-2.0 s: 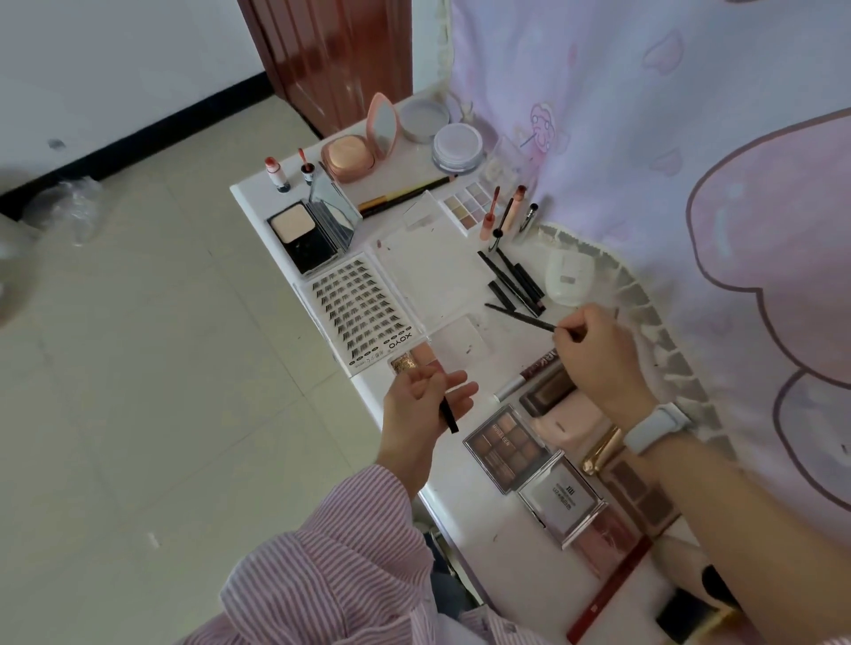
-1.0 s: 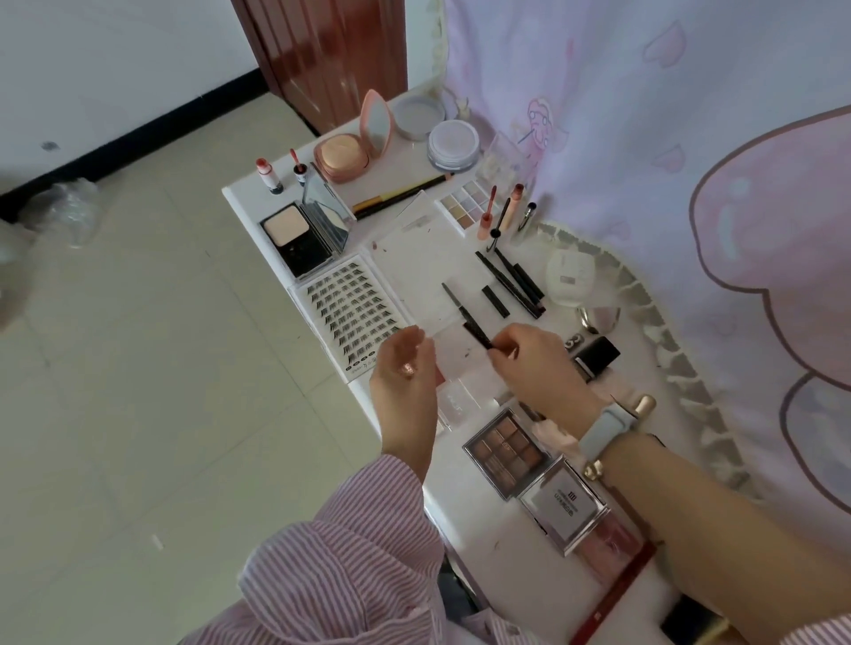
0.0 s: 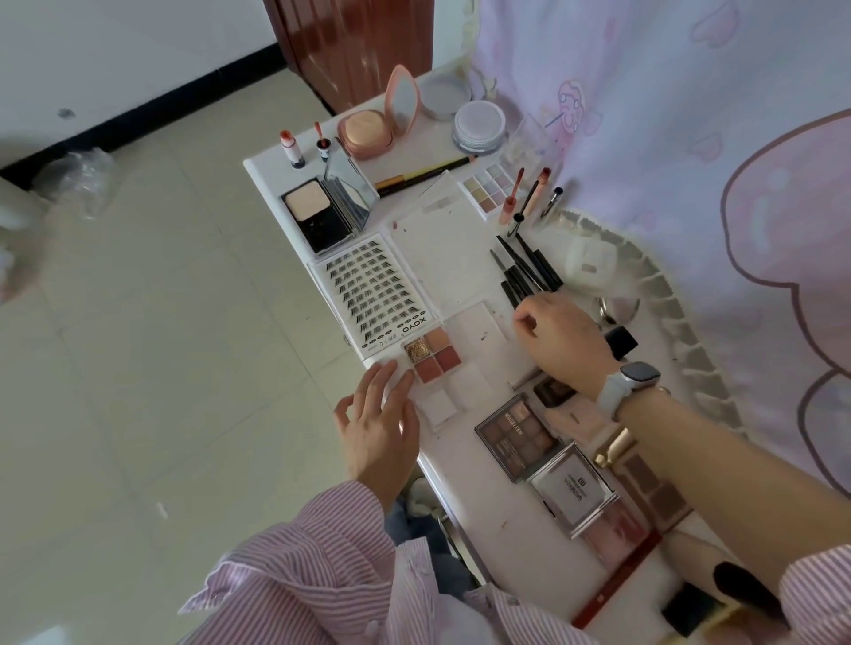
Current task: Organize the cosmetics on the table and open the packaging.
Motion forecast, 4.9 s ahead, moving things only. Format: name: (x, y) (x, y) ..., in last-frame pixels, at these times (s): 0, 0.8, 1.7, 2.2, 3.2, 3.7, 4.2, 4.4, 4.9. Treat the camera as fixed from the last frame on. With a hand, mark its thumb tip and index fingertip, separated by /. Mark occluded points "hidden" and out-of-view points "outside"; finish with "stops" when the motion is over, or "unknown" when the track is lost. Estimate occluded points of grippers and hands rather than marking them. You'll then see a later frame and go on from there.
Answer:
lip gloss tube with silver cap: (524, 380) (552, 292) outside outside (529, 611) (538, 453) (574, 449) (558, 453) (526, 386)
left hand: (405, 400)/(409, 378) (407, 359)/(405, 336) outside outside (384, 558)/(432, 580) (428, 428)/(457, 449) (467, 431)/(489, 449) (452, 438)/(474, 450) (459, 417)/(491, 415)
right hand: (520, 317)/(521, 322) (565, 250)/(576, 219) unknown

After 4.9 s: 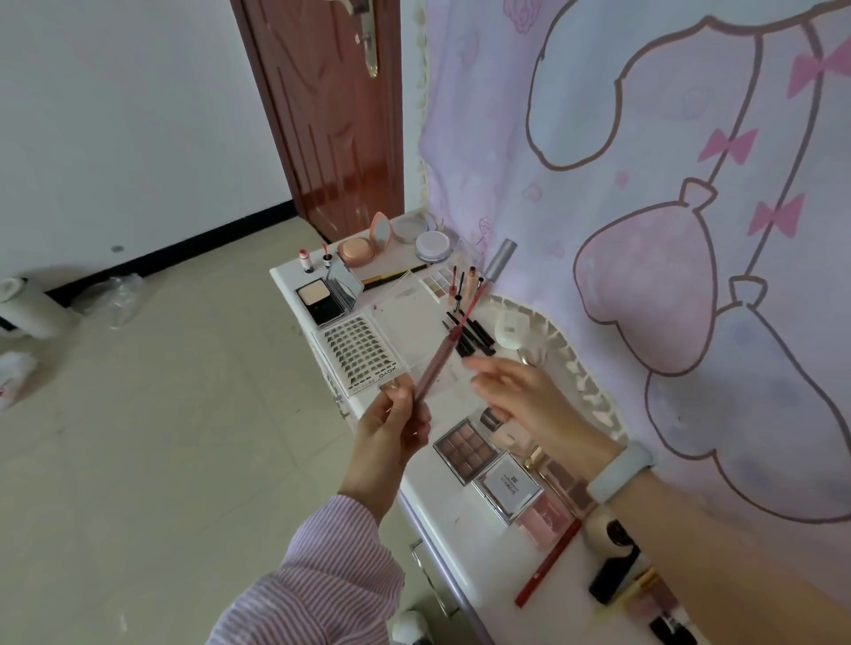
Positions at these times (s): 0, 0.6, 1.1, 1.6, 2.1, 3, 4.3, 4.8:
lip gloss tube with silver cap: (440, 359) (527, 335) (514, 338) stops
glass foundation bottle: (493, 419) (493, 419) (493, 419) (493, 419) (493, 419) (504, 409) (455, 403) (472, 372)
left hand: (406, 387)/(428, 391) (403, 432)/(362, 402) (409, 445)/(365, 407) (409, 446)/(364, 408) (409, 446)/(365, 407) (390, 428)/(378, 409) (472, 415)/(462, 389) (484, 379)/(475, 356)
right hand: (475, 377)/(462, 362) (518, 339)/(512, 352) (506, 347)/(505, 357) (502, 349)/(503, 353) (539, 386)/(523, 363) (519, 383)/(517, 369) (538, 382)/(534, 375) (509, 390)/(515, 375)

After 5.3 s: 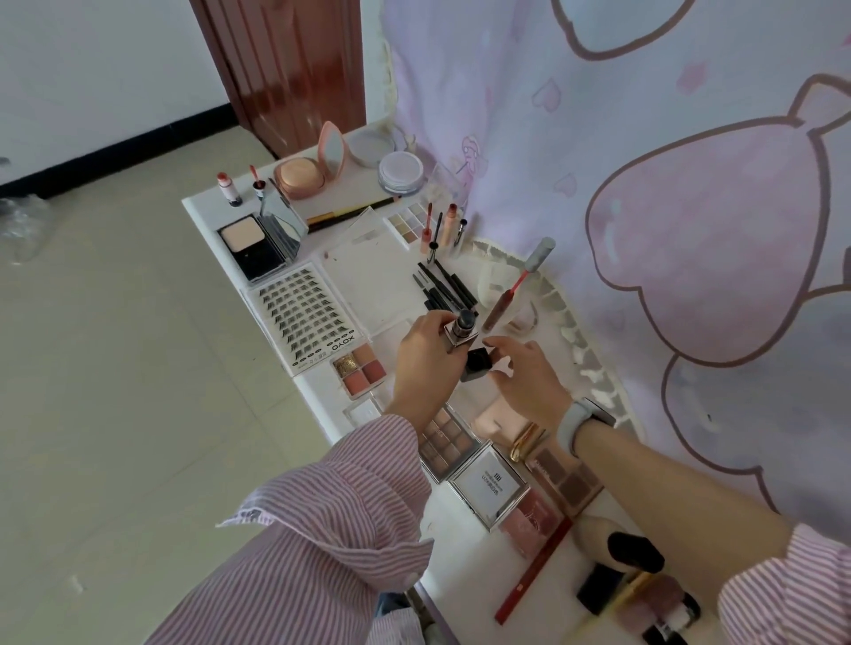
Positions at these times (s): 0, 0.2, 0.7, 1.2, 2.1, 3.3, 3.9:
pale pink cream bottle: (501, 420) (501, 420) (508, 414) (524, 403) (481, 423) (516, 367) (516, 367)
small pale pink cap: hidden hidden hidden (578, 400) (576, 378) (548, 377) (548, 381)
left hand: (464, 338)/(456, 315) (461, 337)/(441, 307) (422, 394)/(421, 370) (525, 437)/(499, 371) (492, 420)/(491, 424) (415, 477)/(324, 424) (417, 480)/(328, 425)
right hand: (494, 366)/(482, 335) (504, 365)/(495, 338) (527, 413)/(506, 374) (537, 384)/(538, 387) (574, 368)/(561, 363) (547, 354)/(549, 361) (559, 371)/(559, 356)

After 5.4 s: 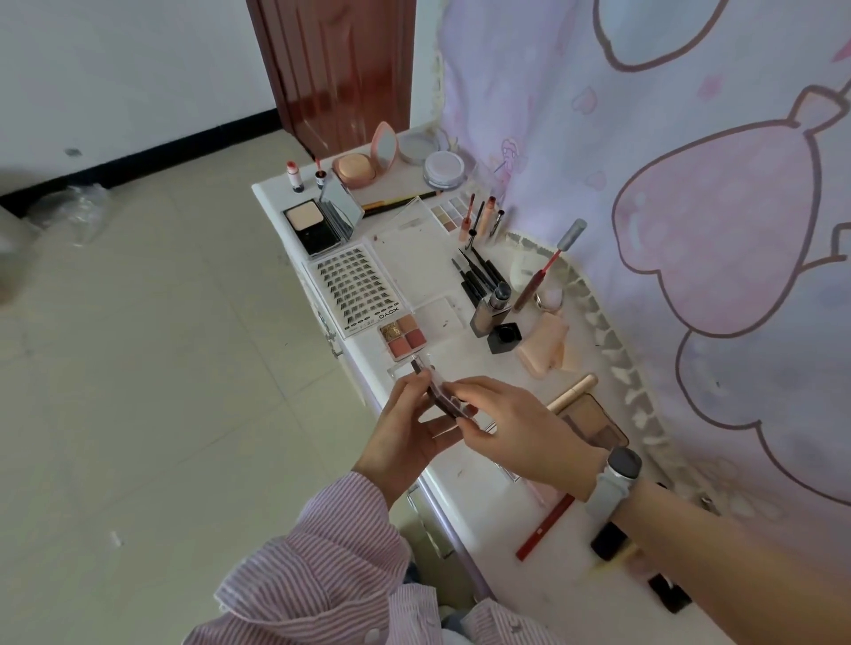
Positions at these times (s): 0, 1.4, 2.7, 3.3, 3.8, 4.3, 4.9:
nine-pan eyeshadow palette: (443, 394) (447, 412) stops
silver square compact: (509, 472) (509, 472) (506, 423) (486, 435) (503, 425) (496, 436) (504, 460)
left hand: (439, 372)/(449, 380) (454, 433)/(415, 375) (488, 412)/(490, 386) (480, 392)/(483, 402) (482, 376)/(497, 388) (486, 406)/(491, 397) (500, 454)/(504, 450)
right hand: (456, 412)/(437, 379) (486, 375)/(485, 360) (516, 413)/(520, 387) (495, 428)/(483, 405) (508, 431)/(509, 411) (503, 429)/(487, 428) (500, 465)/(496, 453)

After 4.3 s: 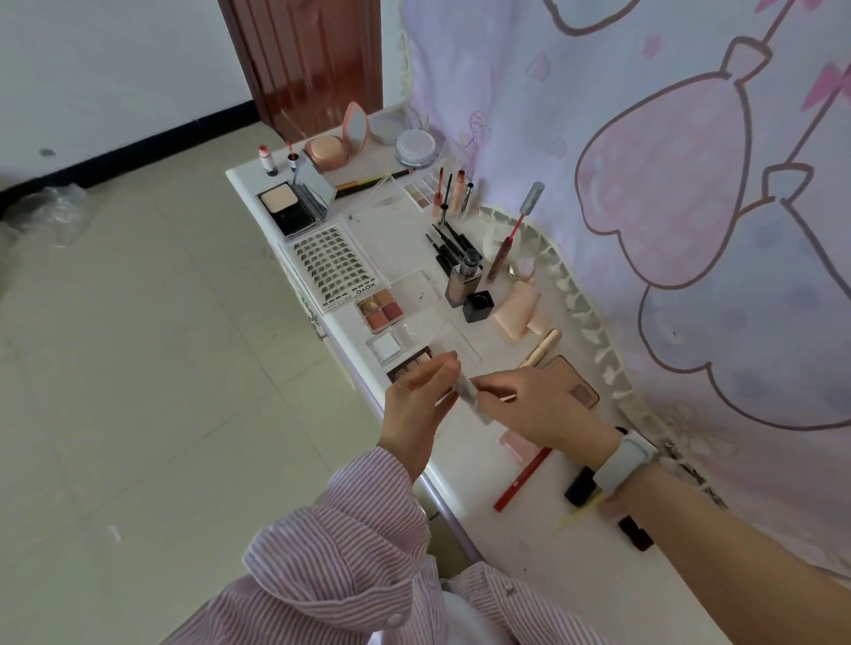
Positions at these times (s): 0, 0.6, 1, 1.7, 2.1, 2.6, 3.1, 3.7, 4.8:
silver square compact: (467, 392) (478, 419) (476, 420) (469, 430) (452, 429) (473, 422) (477, 418) stops
gold mascara tube: (540, 350) (540, 350) (540, 350) (540, 350) (540, 350) (540, 350) (540, 350) (525, 367) (560, 349)
left hand: (456, 364)/(461, 357) (473, 411)/(478, 409) (479, 393)/(472, 393) (425, 418)/(435, 403) (430, 417)/(441, 416) (477, 483)/(472, 430) (455, 470)/(463, 424) (463, 461)/(463, 418) (540, 351)/(516, 363)
right hand: (472, 385)/(458, 386) (473, 422)/(470, 412) (481, 412)/(469, 405) (507, 399)/(507, 414) (476, 394)/(475, 392) (490, 404)/(494, 409) (504, 398)/(504, 401) (551, 355)/(525, 337) (560, 297)/(563, 322)

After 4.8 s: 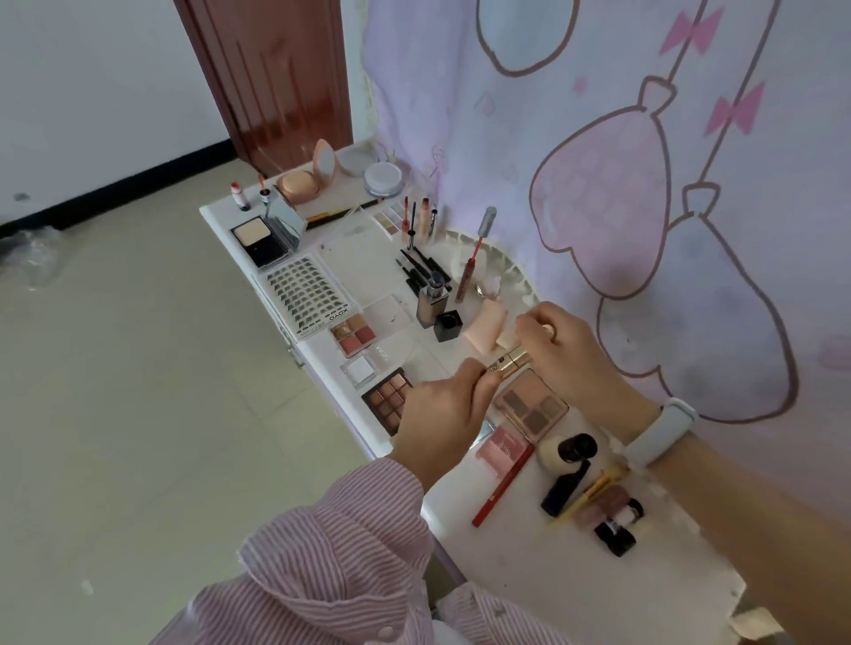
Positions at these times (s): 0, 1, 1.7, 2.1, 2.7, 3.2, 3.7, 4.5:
gold mascara tube: (511, 360) (488, 354) (461, 343) (451, 327) (503, 322) (479, 332) stops
left hand: (495, 363)/(479, 377) (479, 358)/(454, 367) (449, 353)/(441, 361) (439, 325)/(466, 353) (348, 389)/(325, 367) (349, 399)/(328, 364) stops
right hand: (513, 312)/(516, 335) (496, 315)/(491, 326) (509, 294)/(509, 301) (463, 333)/(451, 329) (490, 331)/(489, 332) (467, 339)/(464, 338) (464, 341)/(465, 336) (494, 342)/(494, 334)

